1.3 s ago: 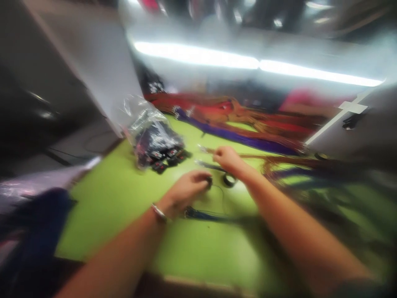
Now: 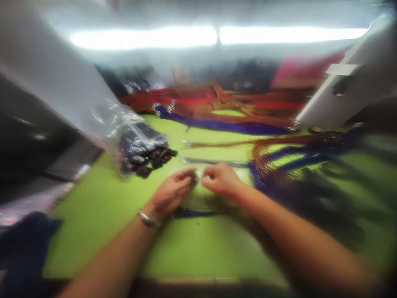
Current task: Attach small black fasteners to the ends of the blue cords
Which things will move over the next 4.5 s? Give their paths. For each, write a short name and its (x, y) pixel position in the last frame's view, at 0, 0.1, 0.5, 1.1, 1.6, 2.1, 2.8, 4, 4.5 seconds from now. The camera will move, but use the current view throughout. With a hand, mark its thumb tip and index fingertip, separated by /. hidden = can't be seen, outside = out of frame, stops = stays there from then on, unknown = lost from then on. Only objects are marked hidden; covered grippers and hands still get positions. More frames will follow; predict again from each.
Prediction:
right hand: (205, 180)/(204, 184) (206, 180)/(205, 185) (204, 178)/(204, 184) (205, 175)/(204, 180) (204, 177)/(204, 180) (205, 176)/(205, 179) (202, 177)/(202, 180) (219, 141)/(220, 141) (221, 144)/(221, 145)

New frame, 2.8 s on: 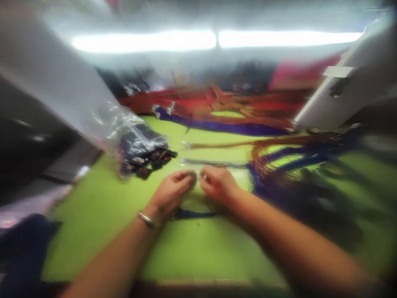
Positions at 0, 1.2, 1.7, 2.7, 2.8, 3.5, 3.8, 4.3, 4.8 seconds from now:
thin orange cord: hidden (236, 145) (237, 146) (222, 148) (222, 148) (229, 170) (230, 173) stops
right hand: (202, 178)/(202, 181) (218, 142)/(220, 142) (221, 146)/(220, 146) (197, 156)/(197, 156) (195, 156)/(195, 157) (205, 172)/(202, 176) (207, 172)/(204, 176) (207, 174)/(205, 177) (203, 175)/(204, 180)

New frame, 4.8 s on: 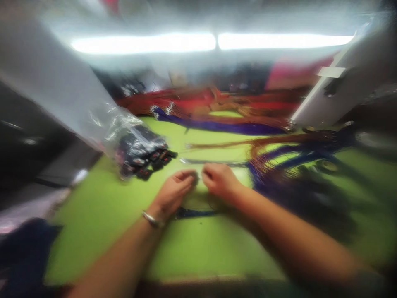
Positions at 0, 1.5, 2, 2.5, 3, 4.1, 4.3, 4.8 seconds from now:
small black connector: (196, 177) (200, 178) (292, 153) hidden hidden hidden hidden hidden
small black connector: hidden hidden hidden hidden hidden (157, 175) (155, 174) (168, 169)
thin orange cord: (230, 174) (232, 176) (274, 157) hidden hidden hidden hidden hidden
thin dark blue cord: hidden hidden hidden hidden (224, 184) (198, 192) (194, 183) (204, 187)
left hand: (195, 178)/(196, 171) (198, 180)/(199, 173) (207, 190)/(208, 184) (182, 170)/(184, 168) (102, 155)/(106, 155) (152, 174)/(158, 166) (155, 170)/(150, 172) (170, 176)/(171, 166)
right hand: (204, 175)/(205, 179) (206, 178)/(206, 181) (290, 161)/(289, 154) (289, 177)/(278, 170) (233, 186)/(236, 189) (201, 192)/(203, 194) (201, 184)/(196, 185) (192, 179)/(192, 183)

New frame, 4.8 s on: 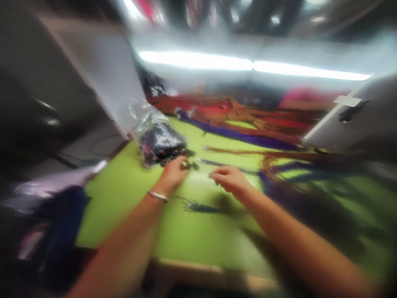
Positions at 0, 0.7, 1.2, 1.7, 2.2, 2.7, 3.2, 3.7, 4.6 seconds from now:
small black connector: (185, 165) (210, 175) (213, 178) (214, 179) (214, 181) (212, 179) (211, 179) (209, 176) (211, 173)
thin dark blue cord: (220, 185) (229, 186) (229, 188) (228, 191) (226, 194) stops
thin blue cord: hidden hidden hidden hidden hidden hidden (232, 166) (230, 166) (231, 181)
left hand: (186, 171)/(188, 162) (212, 181)/(215, 171) (214, 183)/(217, 174) (215, 181)/(216, 177) (216, 184)/(216, 179) (215, 181)/(214, 176) (215, 180)/(215, 176) (213, 179)/(213, 174) (212, 177)/(214, 169)
right hand: (210, 176)/(209, 179) (225, 182)/(221, 183) (224, 183)/(221, 185) (222, 183)/(221, 187) (221, 186)/(221, 190) (220, 164)/(218, 166) (219, 158)/(219, 161) (209, 159)/(207, 164) (222, 177)/(222, 182)

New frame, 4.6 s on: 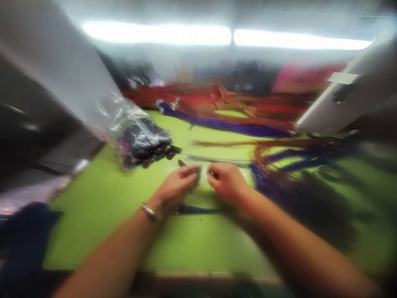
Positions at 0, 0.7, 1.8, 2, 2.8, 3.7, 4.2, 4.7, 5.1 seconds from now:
small black connector: (198, 171) (202, 174) (197, 173) (198, 174) (197, 172) (201, 177) (208, 179) (210, 181) (244, 161)
thin dark blue cord: (215, 196) (216, 198) (211, 195) (210, 193) (213, 195) (214, 199) (214, 201) (214, 203) (258, 191)
thin blue cord: (220, 178) (220, 180) (213, 180) (213, 181) hidden hidden hidden hidden hidden
thin orange cord: hidden hidden (241, 145) (232, 145) (242, 164) (238, 173) (237, 175) (236, 178) (276, 162)
left hand: (198, 176)/(202, 166) (202, 180)/(204, 170) (199, 175)/(200, 168) (201, 176)/(202, 170) (200, 174)/(201, 168) (203, 179)/(202, 172) (207, 183)/(208, 175) (209, 184)/(210, 177) (206, 179)/(207, 168)
right hand: (210, 175)/(210, 180) (209, 178)/(209, 184) (212, 151)/(210, 154) (201, 147)/(198, 148) (216, 165)/(212, 169) (216, 173)/(217, 178) (216, 177)/(215, 181) (215, 178)/(215, 183) (252, 164)/(248, 164)

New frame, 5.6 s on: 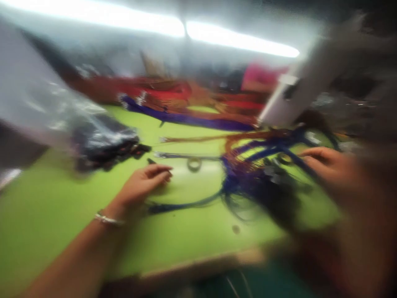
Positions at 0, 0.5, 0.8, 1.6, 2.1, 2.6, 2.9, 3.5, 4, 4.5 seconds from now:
small black connector: (151, 162) (156, 163) (144, 160) (140, 161) (169, 171) (169, 173) (170, 174) (173, 175) stops
thin dark blue cord: hidden hidden (170, 206) (171, 194) (193, 185) (192, 188) (191, 190) (191, 200) (190, 203) (187, 200)
left hand: (171, 173)/(172, 169) (156, 168)/(165, 163) (146, 163)/(150, 159) (141, 157)/(146, 154) (168, 171)/(171, 164) (169, 172)/(172, 166) (170, 173)/(173, 167) (174, 175)/(175, 170) stops
right hand: (306, 160)/(302, 158) (224, 171)/(223, 169) (169, 201)/(169, 206) (159, 166)/(164, 171) (182, 172)/(182, 177) (182, 175)/(184, 180) (182, 176)/(183, 180) (183, 178)/(183, 183) (182, 171)/(181, 175) (181, 154)/(180, 155)

